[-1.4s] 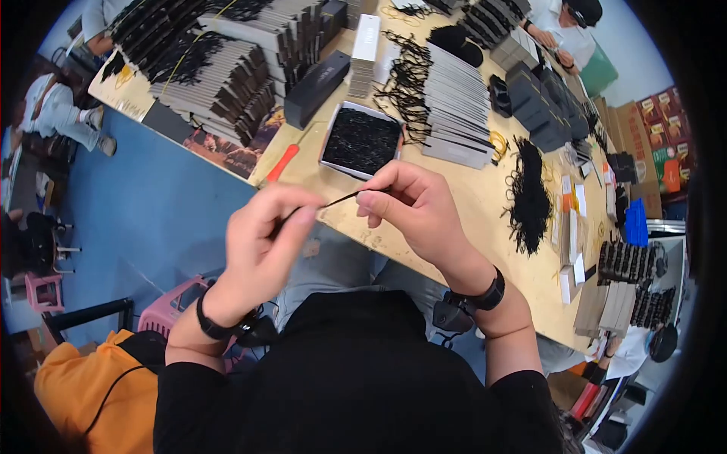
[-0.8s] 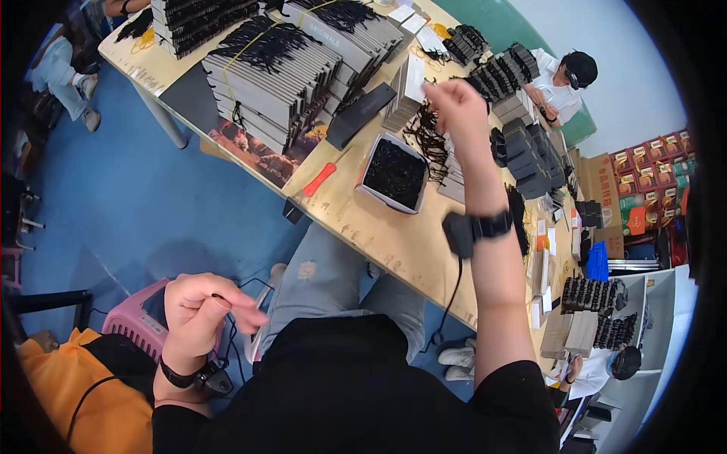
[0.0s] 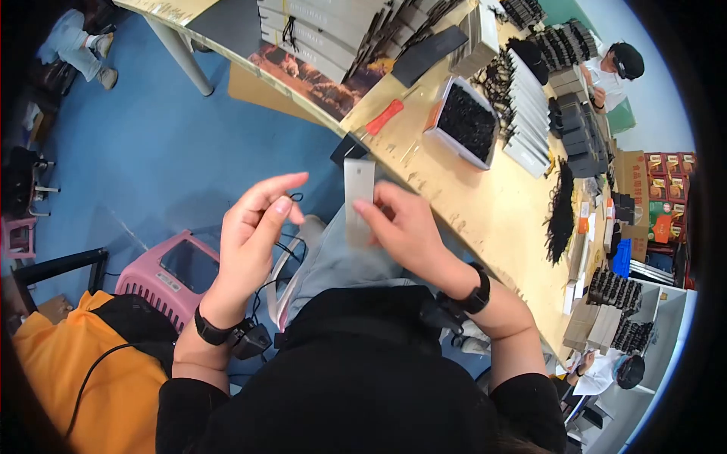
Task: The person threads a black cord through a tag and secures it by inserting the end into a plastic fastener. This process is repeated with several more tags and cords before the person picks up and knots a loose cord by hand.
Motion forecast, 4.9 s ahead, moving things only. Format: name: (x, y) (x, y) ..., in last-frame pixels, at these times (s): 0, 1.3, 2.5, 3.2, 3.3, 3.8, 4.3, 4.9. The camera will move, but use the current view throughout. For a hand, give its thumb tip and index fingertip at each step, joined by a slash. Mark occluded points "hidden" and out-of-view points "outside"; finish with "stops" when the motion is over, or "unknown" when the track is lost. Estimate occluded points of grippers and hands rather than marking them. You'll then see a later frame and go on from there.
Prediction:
grey paper tag: (359, 201) (348, 157) (316, 183) (430, 221) (434, 223) (540, 238) (529, 237) (518, 235)
black cord: (294, 197) (336, 160) (326, 166) (423, 200) (437, 204) (502, 225) (527, 233) (570, 234)
left hand: (285, 201)/(303, 185) (335, 165)/(338, 145) (318, 178)/(326, 173) (434, 217)/(430, 209) (435, 221)/(434, 213) (490, 231)/(495, 222) (560, 249)/(570, 216) (523, 256)/(539, 220)
right hand: (359, 209)/(368, 215) (347, 181)/(362, 177) (337, 202)/(342, 198) (481, 205)/(462, 201) (496, 211)/(479, 210) (583, 242)/(584, 239) (557, 259)/(567, 235) (619, 241)/(623, 238)

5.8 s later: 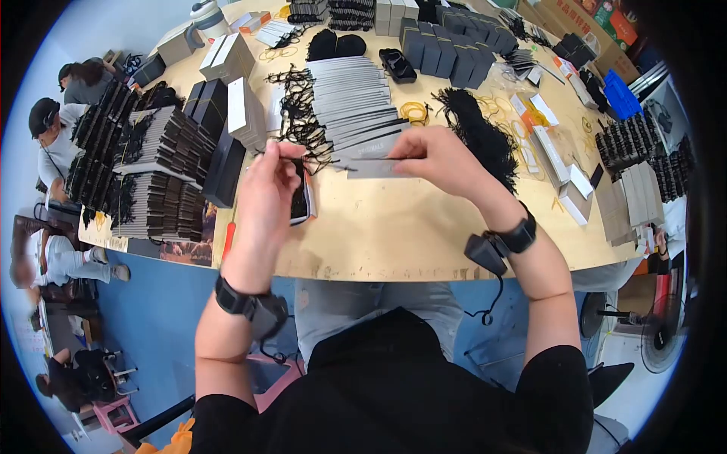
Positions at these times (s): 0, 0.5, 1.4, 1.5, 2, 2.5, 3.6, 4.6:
black cord: hidden hidden (540, 93) (513, 40) (431, 196) (430, 196) (347, 213) (317, 200)
small black plastic fastener: hidden hidden hidden hidden (272, 225) (272, 224) (313, 225) (313, 192)
left hand: (269, 142)/(294, 149) (276, 192)/(269, 186) (263, 201)/(259, 201) (256, 198)/(252, 200) (259, 222)/(257, 219) (257, 226)/(256, 222) (304, 227)/(306, 218) (298, 205)/(296, 196)
right hand: (398, 171)/(394, 159) (459, 146)/(464, 132) (555, 37)/(546, 33) (535, 44)/(524, 41) (485, 205)/(487, 201) (473, 225)/(477, 221) (351, 215)/(352, 215) (330, 213)/(336, 208)

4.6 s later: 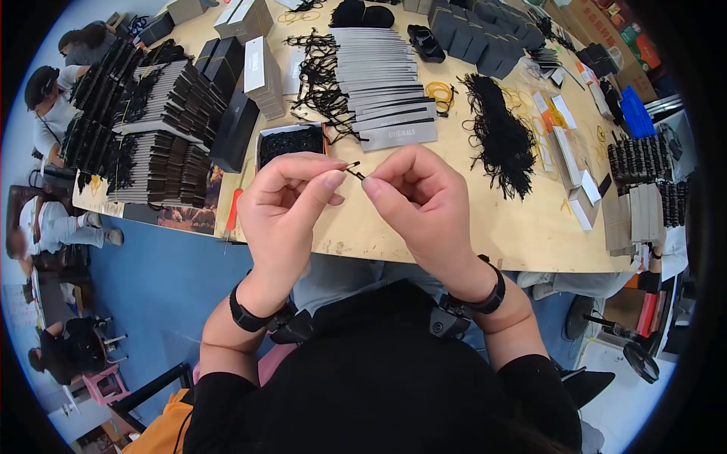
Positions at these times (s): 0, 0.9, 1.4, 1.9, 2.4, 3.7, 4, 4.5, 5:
black cord: (357, 175) (359, 179) (357, 176) (355, 189) (359, 179) (363, 173) (361, 178) (390, 190) (363, 188)
small black plastic fastener: (351, 166) (354, 176) (352, 170) (351, 181) (356, 176) (357, 174) (357, 179) (355, 181) hidden
left hand: (332, 178)/(331, 168) (346, 186)/(347, 172) (347, 186)/(345, 171) (344, 189)/(347, 176) (346, 179)/(351, 164) (348, 189)/(334, 160) (351, 189)/(337, 163) (348, 199)/(339, 169) (345, 182)/(352, 175)
right hand: (371, 190)/(377, 186) (370, 186)/(371, 182) (375, 181)/(365, 182) (371, 186)/(364, 188) (368, 191)/(370, 183) (388, 189)/(390, 190) (386, 191)/(385, 191) (377, 190)/(382, 187) (371, 194)/(373, 188)

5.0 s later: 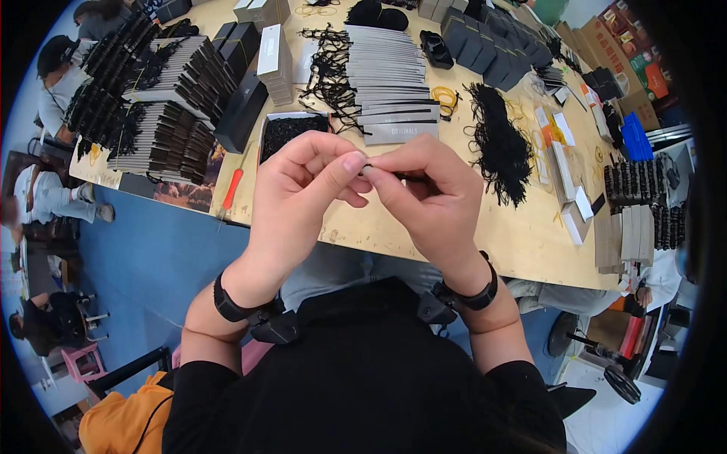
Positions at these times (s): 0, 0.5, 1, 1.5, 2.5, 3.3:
black cord: (369, 168) (346, 136) (355, 158) (366, 141) (353, 165) (372, 155)
left hand: (352, 160)/(359, 156) (327, 141)/(327, 138) (347, 161)/(340, 146) (351, 140)/(347, 141) (365, 171)/(361, 156) (357, 154)/(357, 150)
right hand: (376, 175)/(379, 169) (363, 138)/(348, 155) (357, 165)/(366, 163) (382, 147)/(383, 138) (386, 167)/(391, 162) (385, 172)/(397, 158)

